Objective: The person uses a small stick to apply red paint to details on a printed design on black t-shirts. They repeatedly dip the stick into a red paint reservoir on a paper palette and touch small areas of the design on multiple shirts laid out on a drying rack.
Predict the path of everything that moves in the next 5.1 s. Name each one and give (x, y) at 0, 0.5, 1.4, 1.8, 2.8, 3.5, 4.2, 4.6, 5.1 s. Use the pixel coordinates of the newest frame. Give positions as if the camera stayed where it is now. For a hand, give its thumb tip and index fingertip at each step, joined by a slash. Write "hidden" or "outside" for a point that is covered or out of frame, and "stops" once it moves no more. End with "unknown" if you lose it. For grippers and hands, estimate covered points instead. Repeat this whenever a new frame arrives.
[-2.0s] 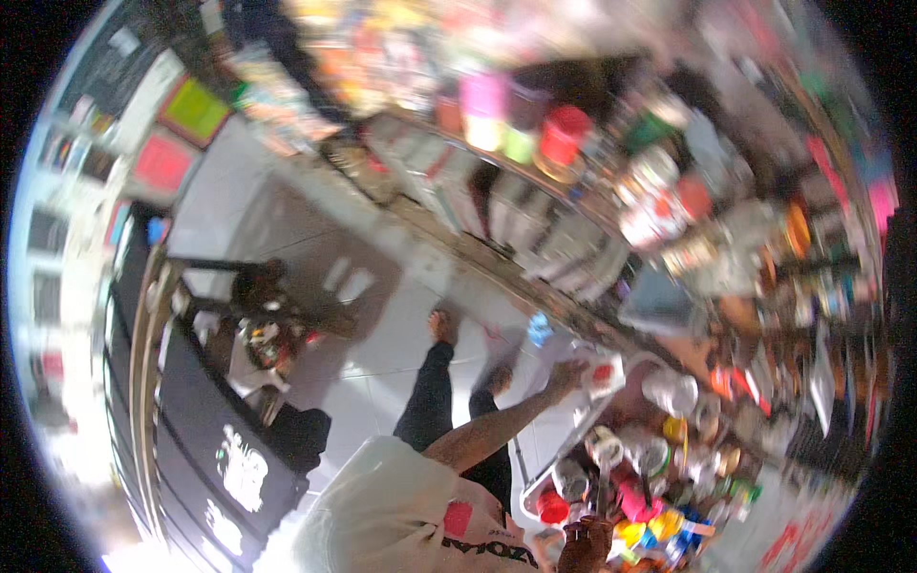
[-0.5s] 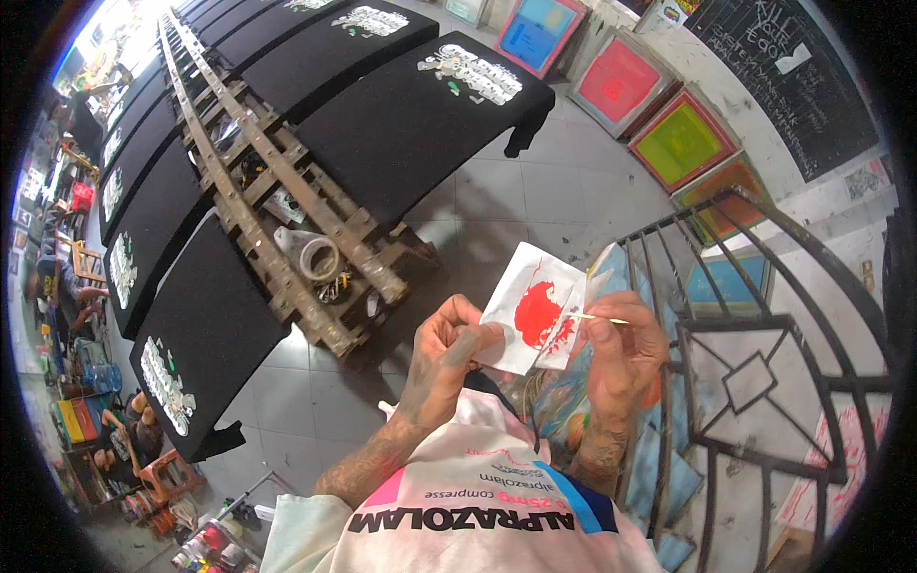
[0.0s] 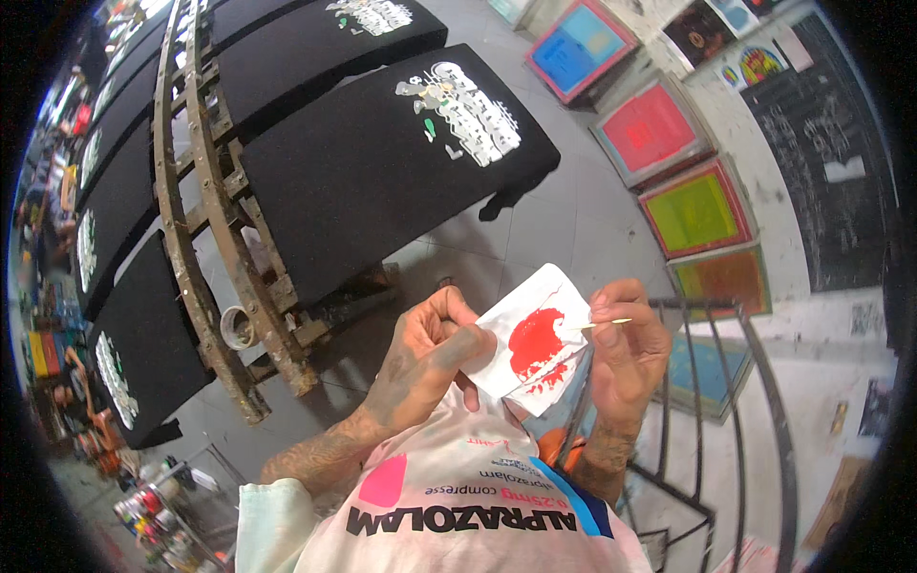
white paper palette with red paint: (532, 340) (572, 160) (645, 113) (656, 106) (375, 84) (328, 89) (329, 103) stops
small wooden stick: (603, 324) (607, 133) (657, 93) (665, 84) (486, 60) (454, 82) stops
left hand: (482, 331)/(471, 335) (541, 156)/(525, 168) (629, 114)/(618, 123) (644, 107)/(633, 117) (366, 94)/(357, 98) (313, 101)/(315, 100) (309, 112)/(308, 106) stops
right hand: (593, 333)/(596, 317) (606, 138)/(606, 130) (657, 97)/(655, 88) (666, 87)/(663, 80) (489, 60)/(485, 59) (455, 87)/(450, 79) stops

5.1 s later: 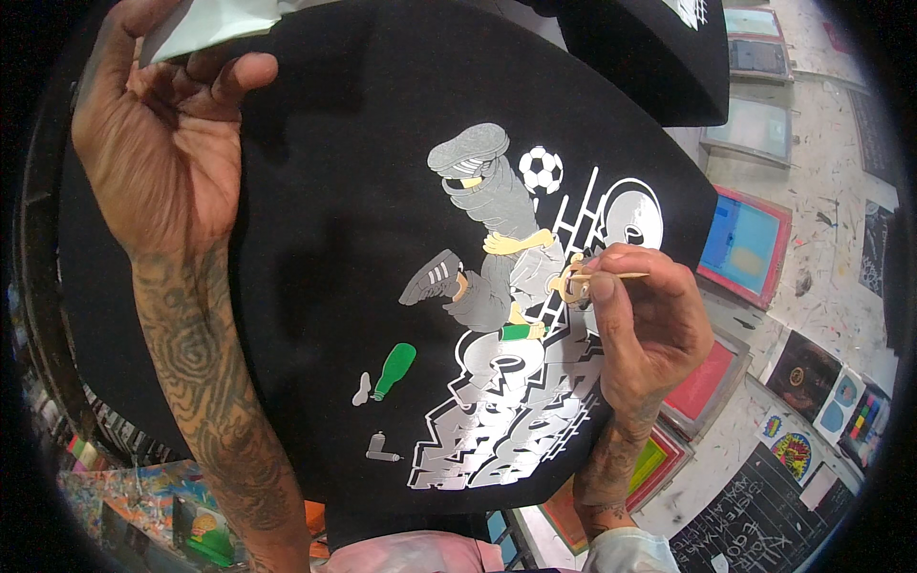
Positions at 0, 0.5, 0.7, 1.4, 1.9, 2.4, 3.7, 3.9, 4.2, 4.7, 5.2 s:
white paper palette with red paint: (226, 19) (225, 19) (227, 17) (224, 19) (230, 16) (238, 12) outside outside outside outside outside
small wooden stick: (609, 276) (611, 274) (609, 275) (609, 273) (607, 276) (610, 274) hidden hidden hidden hidden (618, 311)
left hand: (133, 54)/(169, 1) (134, 53)/(173, 2) (137, 48)/outside (130, 58)/(165, 10) (131, 58)/(162, 11) (139, 62)/(168, 16) outside/(254, 9) outside/(260, 6) outside/(264, 5) outside/(237, 0) outside
right hand: (601, 282)/(614, 262) (602, 280)/(614, 262) (603, 282)/(613, 264) (600, 279)/(614, 261) (597, 283)/(613, 264) (600, 281)/(614, 263) outside outside outside (727, 130)/(710, 119) (601, 314)/(628, 303)

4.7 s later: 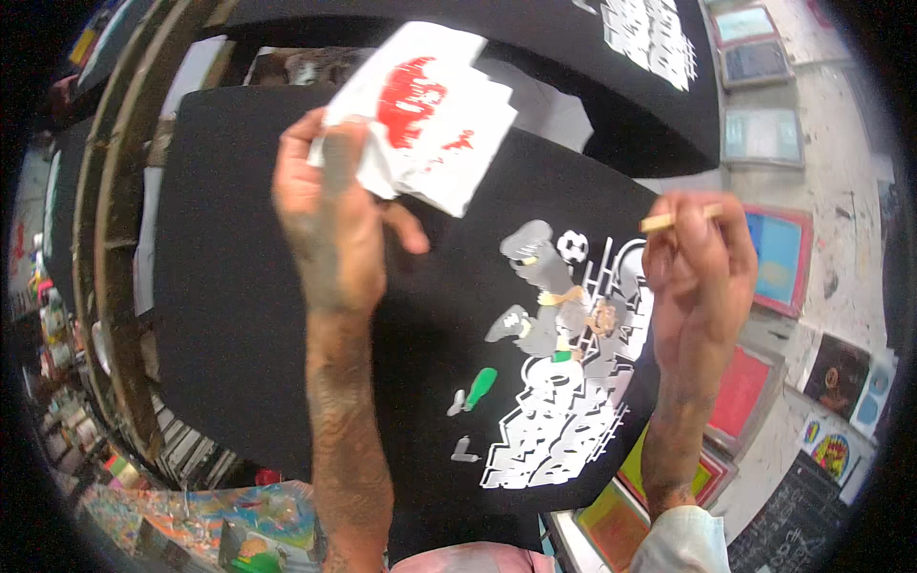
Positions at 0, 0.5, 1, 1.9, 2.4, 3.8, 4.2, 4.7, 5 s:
white paper palette with red paint: (420, 117) (395, 109) (395, 121) (395, 124) (392, 123) (397, 136) (395, 124) (432, 118) (440, 122)
small wooden stick: hidden (634, 336) (623, 331) (623, 330) (622, 331) (619, 335) (622, 330) (669, 332) (572, 146)
left hand: (352, 118)/(346, 113) (309, 115)/(349, 113) (311, 123)/(350, 115) (315, 129)/(354, 108) (314, 125)/(350, 103) (325, 139)/(356, 115) (317, 125)/(353, 106) (360, 117)/(351, 104) (378, 112)/(368, 114)
right hand: (680, 219)/(675, 208) (622, 339)/(640, 330) (611, 334)/(627, 324) (611, 335)/(627, 323) (610, 334)/(626, 322) (609, 338)/(624, 327) (611, 334)/(627, 323) (650, 335)/(673, 322) (572, 167)/(587, 130)

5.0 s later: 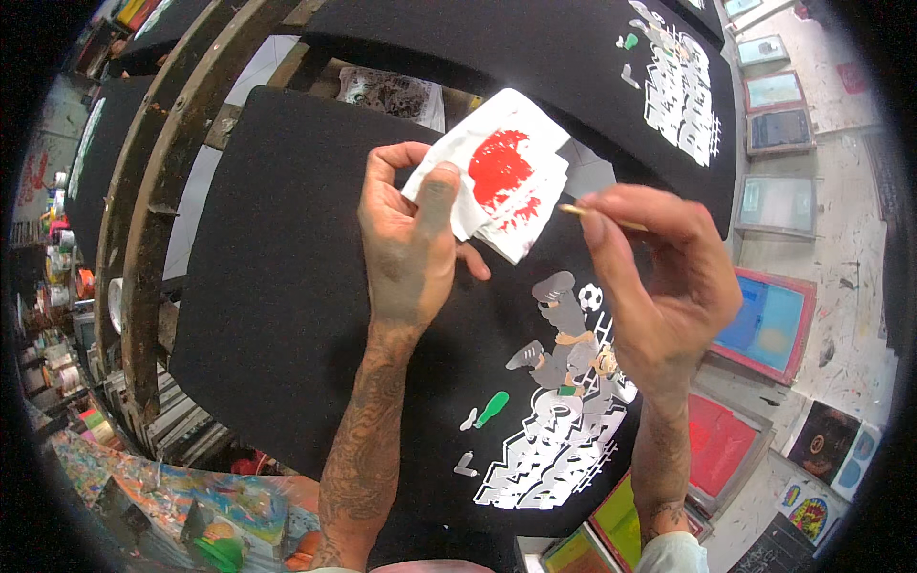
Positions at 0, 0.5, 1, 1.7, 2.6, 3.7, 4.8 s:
white paper palette with red paint: (497, 175) (499, 175) (507, 178) (472, 162) stops
small wooden stick: (603, 216) (557, 166) (592, 168) (629, 369) (620, 367) stops
left hand: (450, 159)/(434, 154) (456, 162)/(443, 160) (461, 161)/(445, 159) (420, 161)/(405, 138) (417, 159)/(403, 132) (424, 160)/(406, 133) (427, 160)/(409, 135)
right hand: (600, 232)/(616, 206) (565, 177)/(564, 161) (592, 177)/(602, 163) (619, 372)/(633, 359) (612, 372)/(622, 358) stops

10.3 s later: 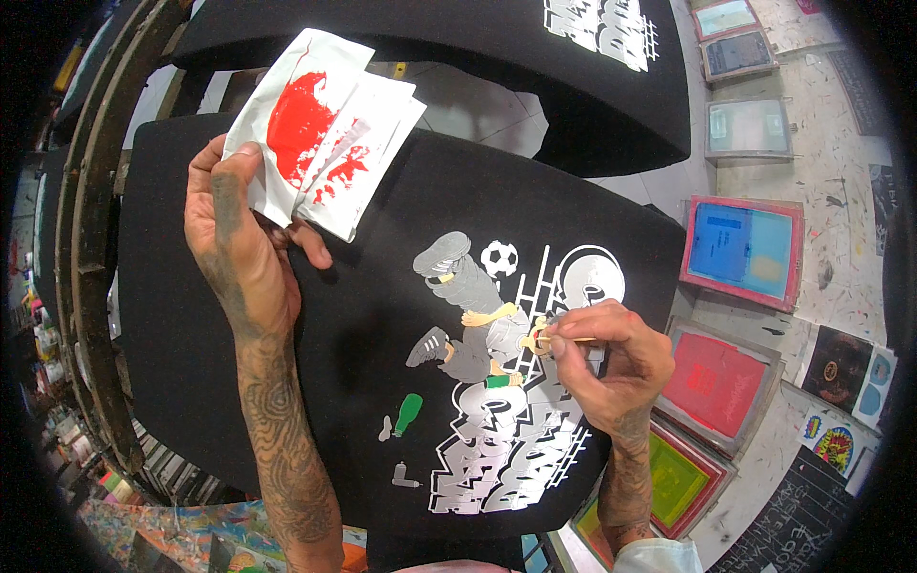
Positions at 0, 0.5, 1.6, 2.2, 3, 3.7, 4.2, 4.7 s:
white paper palette with red paint: (321, 133) (323, 132) (320, 135) (318, 131) (317, 131) (317, 141) (318, 134) (300, 386)
small wooden stick: (569, 338) (569, 338) (568, 340) (570, 341) (568, 345) (567, 345) (736, 370) hidden
left hand: (245, 149)/(242, 132) (244, 148)/(243, 132) (243, 147)/(243, 132) (240, 144)/(240, 129) (240, 148)/(239, 133) (239, 157)/(241, 140) (246, 149)/(249, 137) (209, 475)/(191, 377)
right hand: (559, 343)/(566, 330) (559, 343)/(567, 333) (556, 347)/(566, 335) (560, 345)/(567, 333) (557, 349)/(566, 336) (556, 349)/(566, 336) (751, 370)/(746, 372) (726, 472)/(724, 468)

